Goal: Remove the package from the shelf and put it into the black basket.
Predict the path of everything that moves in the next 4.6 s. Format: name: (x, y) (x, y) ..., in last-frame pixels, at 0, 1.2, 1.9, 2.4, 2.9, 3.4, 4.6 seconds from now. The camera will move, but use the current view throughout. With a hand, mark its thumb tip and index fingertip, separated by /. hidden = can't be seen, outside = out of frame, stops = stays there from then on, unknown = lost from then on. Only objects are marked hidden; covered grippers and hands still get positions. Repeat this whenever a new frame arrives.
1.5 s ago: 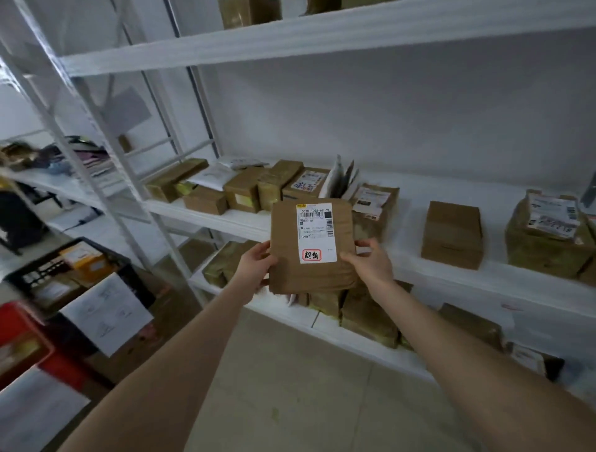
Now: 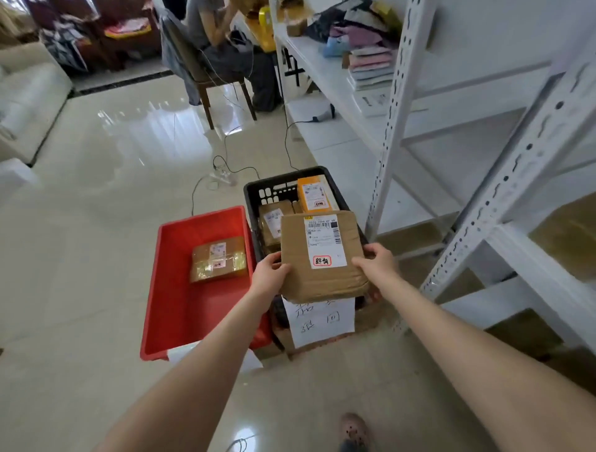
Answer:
left hand: (289, 264)/(284, 252) (307, 265)/(301, 264) (321, 251)/(324, 228) (429, 283)/(456, 267) outside unknown
right hand: (352, 256)/(360, 246) (339, 256)/(353, 241) (346, 256)/(354, 241) (466, 318)/(493, 302) outside unknown

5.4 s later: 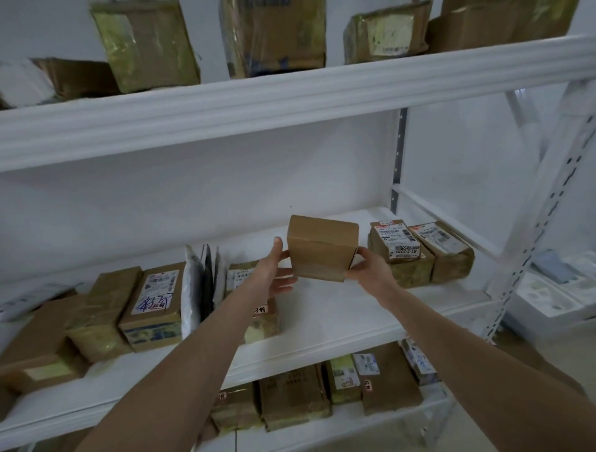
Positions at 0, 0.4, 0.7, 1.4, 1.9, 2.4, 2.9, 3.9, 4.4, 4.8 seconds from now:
smooth narrow cardboard box with 010 label: (321, 247) (315, 267) (317, 260) (283, 261) (151, 309) outside outside outside outside outside
left hand: (280, 237)/(294, 255) (291, 269)/(290, 253) (294, 268)/(287, 253) (257, 265)/(253, 254) (112, 336)/(109, 319) outside outside outside outside outside
right hand: (346, 275)/(344, 253) (340, 266)/(347, 256) (334, 276)/(335, 274) (310, 263)/(311, 268) (183, 304)/(184, 297) outside/(7, 430) outside outside outside outside

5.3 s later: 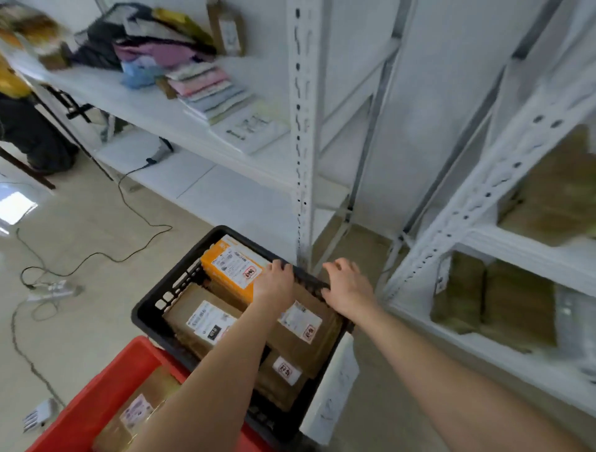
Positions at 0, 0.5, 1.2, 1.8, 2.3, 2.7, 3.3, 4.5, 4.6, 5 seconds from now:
left hand: (286, 288)/(286, 263) (583, 353)/(594, 318) outside outside outside outside outside unknown
right hand: (320, 285)/(324, 261) outside outside outside outside outside unknown

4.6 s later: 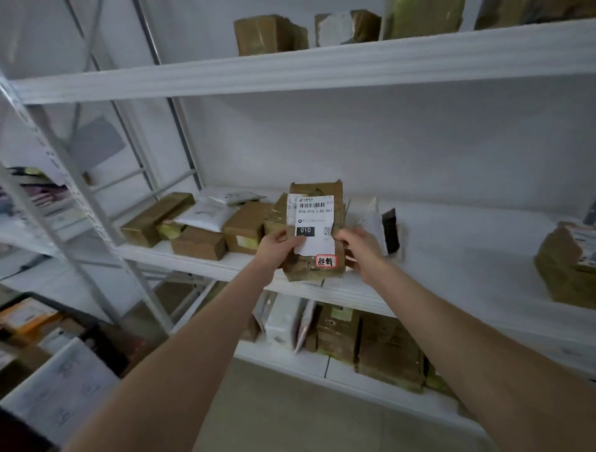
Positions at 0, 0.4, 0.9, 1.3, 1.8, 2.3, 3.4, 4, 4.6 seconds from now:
worn taped cardboard box with 010 label: (315, 230) (178, 271) (46, 328) outside outside outside outside hidden hidden
left hand: (303, 237)/(298, 230) (170, 285)/(166, 277) (39, 340)/(43, 335) outside outside outside (65, 312)/(74, 296) (134, 285)/(151, 271) (228, 301)/(248, 281)
right hand: (334, 238)/(335, 234) (203, 279)/(197, 271) (86, 326)/(75, 320) (39, 328)/(28, 323) (4, 350)/(6, 344) (9, 373)/(17, 367) (82, 306)/(91, 291) (153, 289)/(168, 273) (247, 322)/(269, 297)

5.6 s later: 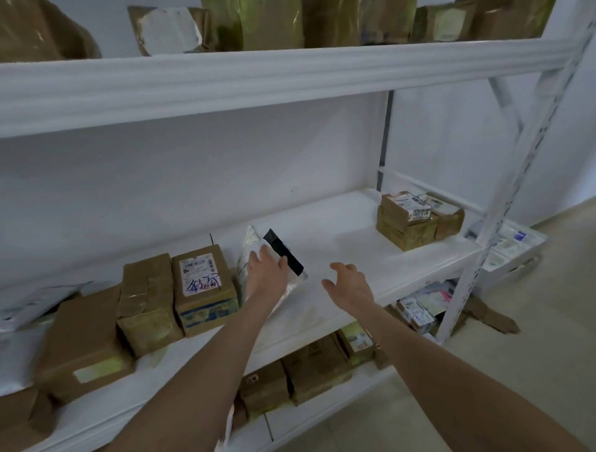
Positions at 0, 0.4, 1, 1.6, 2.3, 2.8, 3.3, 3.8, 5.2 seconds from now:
cardboard box with blue handwriting: (204, 287) (204, 287) (204, 287) (204, 287) (204, 287) (204, 287) (204, 287) (204, 287) (228, 291)
white plastic mailer: (261, 266) (273, 276) (314, 275) (266, 276) (290, 267) (283, 271) (275, 275) (280, 274) (290, 268)
black plastic mailer: (284, 252) (293, 253) (346, 239) (313, 260) (329, 254) (331, 254) (325, 258) (329, 255) (325, 258)
cream printed plastic mailer: hidden hidden hidden (345, 245) (363, 241) stops
left hand: (282, 257)/(265, 248) (287, 263)/(267, 263) (324, 286)/(290, 274) (279, 277)/(269, 259) (302, 275)/(293, 261) (293, 282)/(274, 270) (300, 289)/(289, 282) (300, 293)/(288, 277) (207, 301)/(202, 292)
right hand: (324, 278)/(332, 262) (304, 257)/(304, 269) (356, 245)/(350, 237) (338, 265)/(333, 241) (346, 266)/(335, 256) (332, 275)/(320, 265) (337, 280)/(320, 273) (332, 279)/(321, 267) (254, 293)/(253, 295)

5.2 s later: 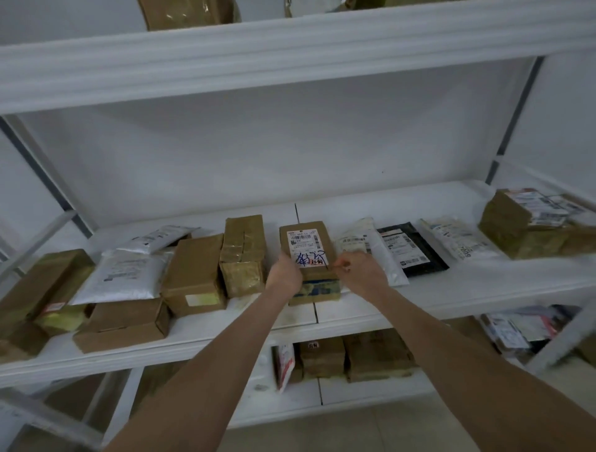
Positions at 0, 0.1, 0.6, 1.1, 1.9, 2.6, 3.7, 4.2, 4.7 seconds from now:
cardboard box with blue handwriting: (309, 260) (309, 260) (311, 255) (288, 243) outside outside outside outside outside
left hand: (291, 265)/(287, 256) (294, 266)/(291, 261) (293, 286)/(284, 265) (260, 268)/(251, 263) outside outside outside outside outside
right hand: (334, 267)/(334, 269) (332, 263)/(338, 258) (331, 280)/(334, 276) (302, 261)/(316, 269) outside/(24, 449) outside outside outside outside

